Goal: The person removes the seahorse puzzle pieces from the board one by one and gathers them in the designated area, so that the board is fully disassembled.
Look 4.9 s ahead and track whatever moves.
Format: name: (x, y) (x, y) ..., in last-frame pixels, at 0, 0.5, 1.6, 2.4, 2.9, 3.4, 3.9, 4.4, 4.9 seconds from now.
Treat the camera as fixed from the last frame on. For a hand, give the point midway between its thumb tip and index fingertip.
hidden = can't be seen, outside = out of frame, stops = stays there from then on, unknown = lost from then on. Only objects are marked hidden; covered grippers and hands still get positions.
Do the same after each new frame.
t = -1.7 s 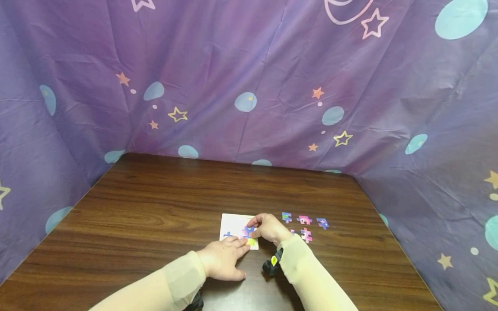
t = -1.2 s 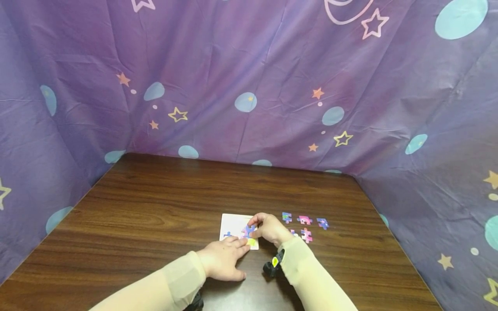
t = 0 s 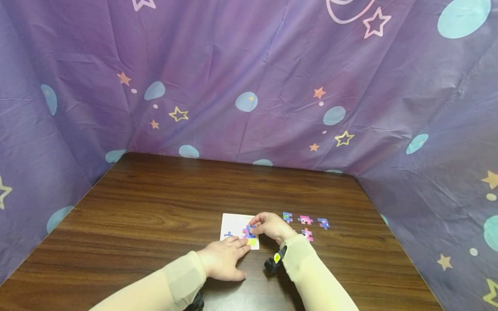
blue and pink puzzle piece: (249, 231) (248, 231) (250, 224) (293, 221) (323, 234) (326, 238) stops
right hand: (257, 226) (259, 225) (260, 220) (301, 218) (329, 230) (333, 234) (330, 232) (299, 222) (262, 224)

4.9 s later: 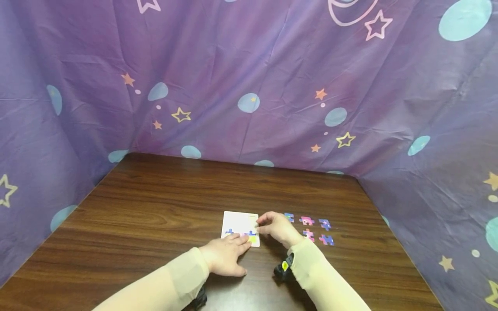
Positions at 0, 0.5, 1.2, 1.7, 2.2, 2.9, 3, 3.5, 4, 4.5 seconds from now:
left hand: (255, 255) (255, 245) (254, 246) (252, 247) (250, 252) (249, 253) stops
right hand: (264, 224) (259, 223) (259, 222) (256, 226) (255, 227) (241, 226) stops

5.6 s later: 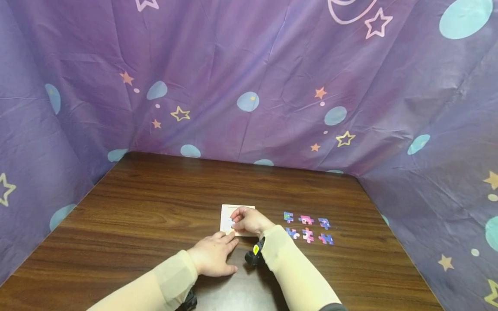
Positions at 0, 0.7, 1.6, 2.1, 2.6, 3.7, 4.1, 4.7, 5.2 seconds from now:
blue and pale yellow corner puzzle piece: (230, 225) (229, 225) (228, 225) (228, 223) (230, 221) (231, 219) (236, 214) (257, 217) (286, 236)
right hand: (240, 222) (239, 222) (238, 222) (239, 219) (241, 219) (242, 216) (246, 211) (268, 215) (294, 232)

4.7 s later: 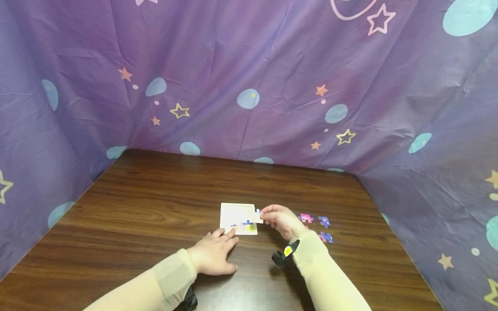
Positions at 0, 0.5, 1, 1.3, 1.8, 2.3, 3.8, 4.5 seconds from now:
blue and pale yellow corner puzzle piece: (257, 216) (286, 235) (294, 248) (294, 249) hidden hidden (295, 248) (295, 248)
right hand: (267, 213) (293, 231) (303, 243) (303, 242) (268, 228) (247, 225) stops

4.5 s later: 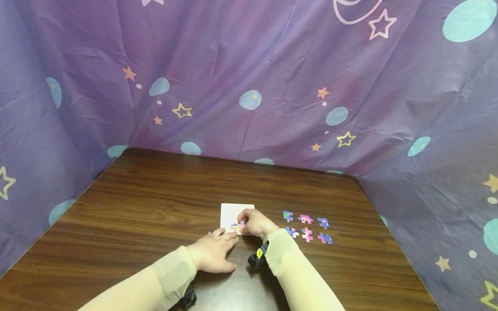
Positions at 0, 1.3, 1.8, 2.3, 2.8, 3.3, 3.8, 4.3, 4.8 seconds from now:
pink and cream edge puzzle piece: (237, 227) (238, 226) (238, 225) (237, 225) (238, 221) (257, 219) (289, 230) (310, 247) (313, 251)
right hand: (248, 227) (249, 223) (248, 223) (248, 222) (248, 217) (268, 216) (299, 227) (318, 242) (322, 247)

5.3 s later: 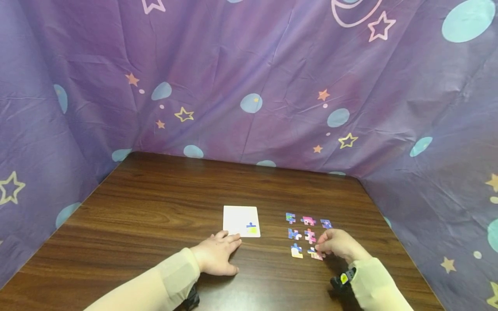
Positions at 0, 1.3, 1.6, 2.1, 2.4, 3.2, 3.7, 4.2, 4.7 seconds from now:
right hand: (321, 244) (258, 227) (258, 228) (258, 228) (258, 228) (259, 229) (259, 227) (258, 226) (257, 224)

